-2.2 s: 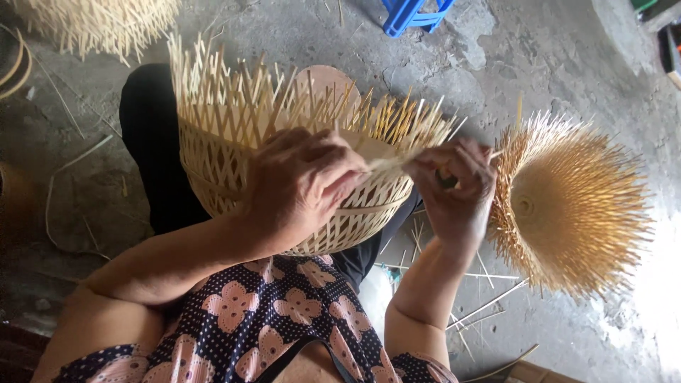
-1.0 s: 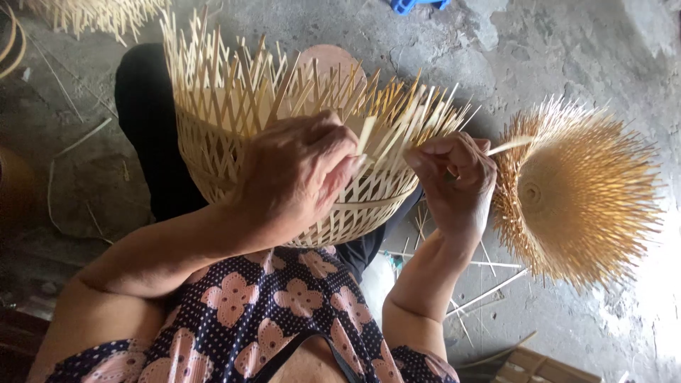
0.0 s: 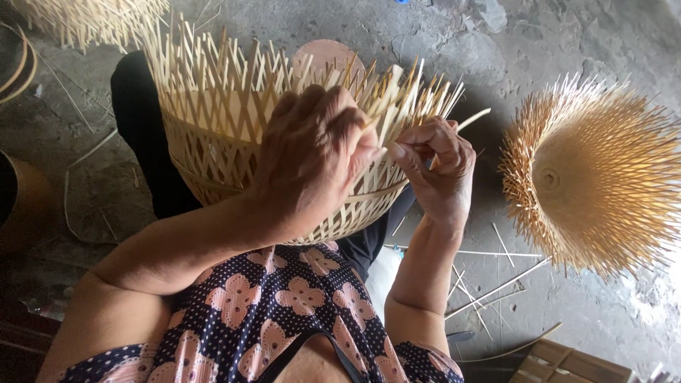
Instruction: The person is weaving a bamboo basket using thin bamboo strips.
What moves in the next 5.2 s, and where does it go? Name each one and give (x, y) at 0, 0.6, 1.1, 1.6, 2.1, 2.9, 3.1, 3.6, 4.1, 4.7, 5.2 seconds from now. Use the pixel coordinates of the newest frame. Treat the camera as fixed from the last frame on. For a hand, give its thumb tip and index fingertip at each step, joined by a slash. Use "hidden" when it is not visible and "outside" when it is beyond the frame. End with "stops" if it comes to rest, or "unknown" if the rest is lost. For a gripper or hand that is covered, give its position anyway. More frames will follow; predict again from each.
long thin bamboo strip: (466, 122) (465, 119) (456, 130) (445, 141) (432, 154) (437, 144) (438, 142) (433, 138) (443, 130) (496, 196) (439, 175)
left hand: (380, 146)/(357, 144) (352, 152)/(336, 115) (367, 203)/(360, 147) (153, 89)/(121, 59) (152, 91)/(134, 65) (343, 179)/(325, 143) (319, 146)/(313, 123) (316, 129)/(295, 132) (337, 131)/(307, 95) (355, 171)/(345, 155) (348, 171)/(340, 158)
right hand: (387, 149)/(402, 145) (389, 156)/(403, 153) (386, 166)/(397, 159) (383, 160)/(388, 149) (329, 165)/(327, 153) (359, 152)/(369, 156) (358, 156)/(371, 159) (353, 155)/(366, 158) (358, 157)/(369, 155) (398, 174)/(405, 167) (382, 157)/(390, 151)

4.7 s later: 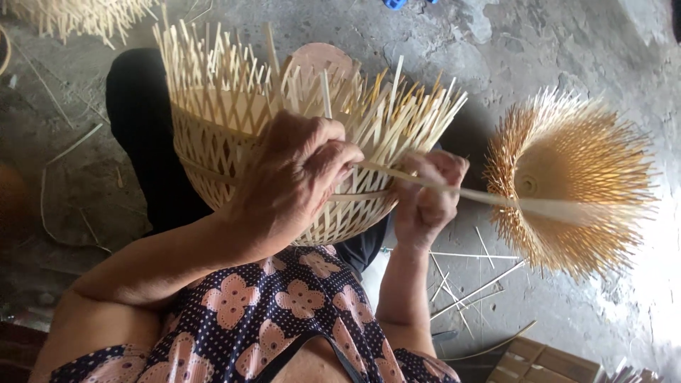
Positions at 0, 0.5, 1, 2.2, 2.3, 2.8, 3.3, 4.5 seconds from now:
long thin bamboo strip: (495, 199) (441, 178) (458, 205) (499, 235) (504, 235) (504, 260) (461, 161) (384, 152)
left hand: (358, 172)/(349, 157) (350, 172)/(345, 159) (347, 166)/(346, 154) (354, 167)/(345, 160) (352, 168)/(344, 160) (356, 180)/(344, 170) (346, 164)/(347, 144) (385, 148)/(360, 126)
right hand: (399, 176)/(406, 170) (385, 159)/(393, 154) (386, 147)/(398, 141) (359, 165)/(374, 144) (363, 168)/(383, 140) (366, 158)/(372, 136) (419, 149)/(417, 136) (391, 150)/(397, 152)

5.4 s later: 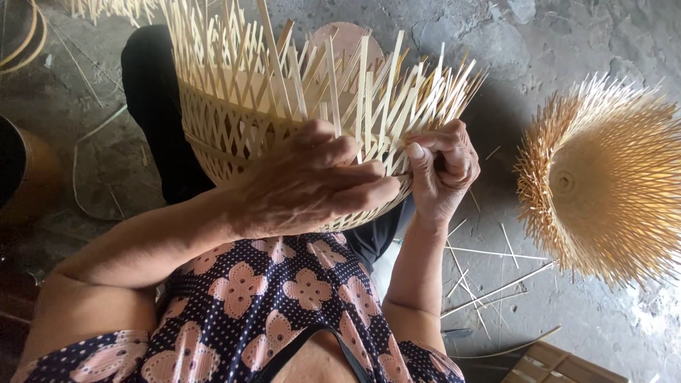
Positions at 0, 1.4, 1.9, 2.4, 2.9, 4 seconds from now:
open-weave bamboo basket: (315, 123) (322, 127) (318, 123) (315, 127) (316, 124) (297, 133)
left hand: (366, 176)/(394, 189) (372, 179)/(389, 202) (351, 155)/(359, 140) (357, 124)/(335, 129) (379, 196)/(365, 144) (263, 104)/(250, 95)
right hand: (405, 142)/(414, 146) (402, 138)/(409, 141) (405, 143)/(412, 147) (406, 143)/(413, 146) (401, 160)/(415, 161) (409, 162)/(419, 162)

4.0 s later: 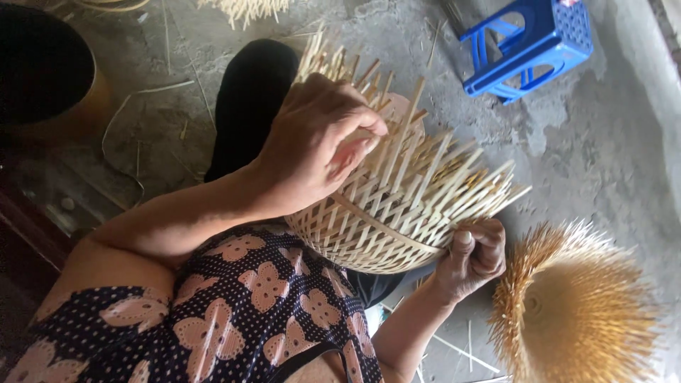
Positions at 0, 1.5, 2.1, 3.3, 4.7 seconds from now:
open-weave bamboo basket: (381, 170) (389, 173) (393, 173) (396, 166) (399, 166)
left hand: (374, 139)/(372, 130) (396, 176)/(379, 174) (411, 183)/(398, 182) (433, 181)/(432, 161) (454, 190)/(450, 192)

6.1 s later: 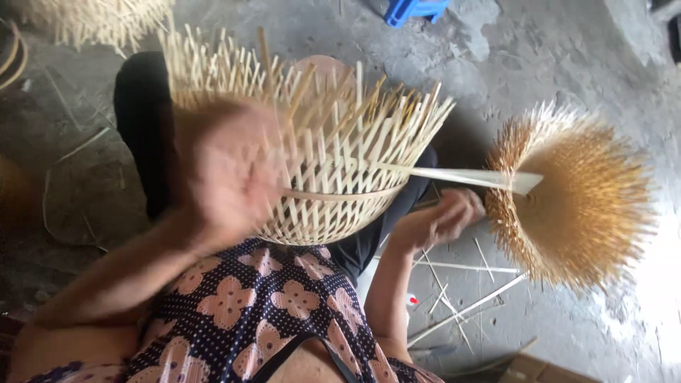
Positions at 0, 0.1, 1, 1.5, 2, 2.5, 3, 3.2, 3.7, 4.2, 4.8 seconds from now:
long thin bamboo strip: (473, 177) (473, 177) (484, 193) (504, 219) (500, 233) (489, 219) (501, 244) (501, 222) (476, 219) (485, 153) (493, 191)
left hand: (295, 142)/(288, 114) (170, 88)/(148, 65) (313, 163)/(306, 146) (329, 175)/(325, 153) (328, 172)/(322, 150) (334, 175)/(327, 157) (334, 174)/(324, 154) (334, 175)/(326, 159) (339, 177)/(326, 162) (329, 166)/(325, 158) (332, 144)/(316, 141)
right hand: (450, 195)/(440, 189) (438, 181)/(435, 166) (404, 166)/(407, 151) (378, 159)/(391, 147) (360, 156)/(369, 134) (370, 174)/(385, 150) (353, 158)/(368, 138) (364, 169)/(379, 149) (355, 161)/(369, 147) (345, 177)/(383, 181) (384, 160)/(399, 162)

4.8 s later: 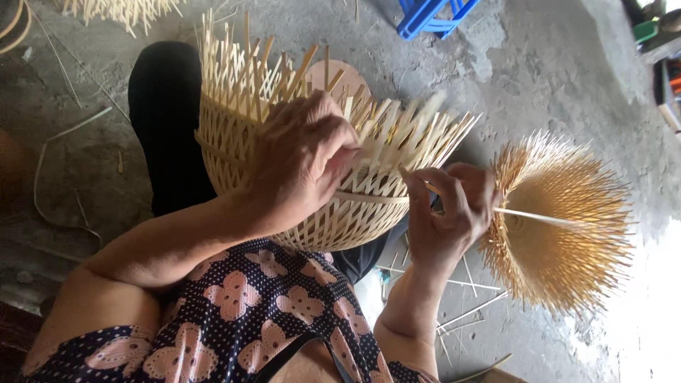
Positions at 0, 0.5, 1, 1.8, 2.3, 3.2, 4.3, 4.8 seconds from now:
long thin bamboo strip: (500, 211) (471, 173) (458, 155) (391, 177) (391, 171) (388, 175) stops
left hand: (358, 152)/(344, 148) (383, 158)/(362, 146) (381, 150)/(358, 157) (366, 192)/(366, 156) (326, 126)/(318, 128) (353, 149)/(352, 111) (385, 156)/(386, 112) (389, 163)/(399, 133)
right hand: (404, 171)/(420, 175) (396, 172)/(408, 168) (393, 173)/(404, 171) (392, 179)/(403, 177) (394, 172)/(406, 172) (393, 178)/(402, 179) (390, 178)/(399, 180) (382, 180)/(397, 180)

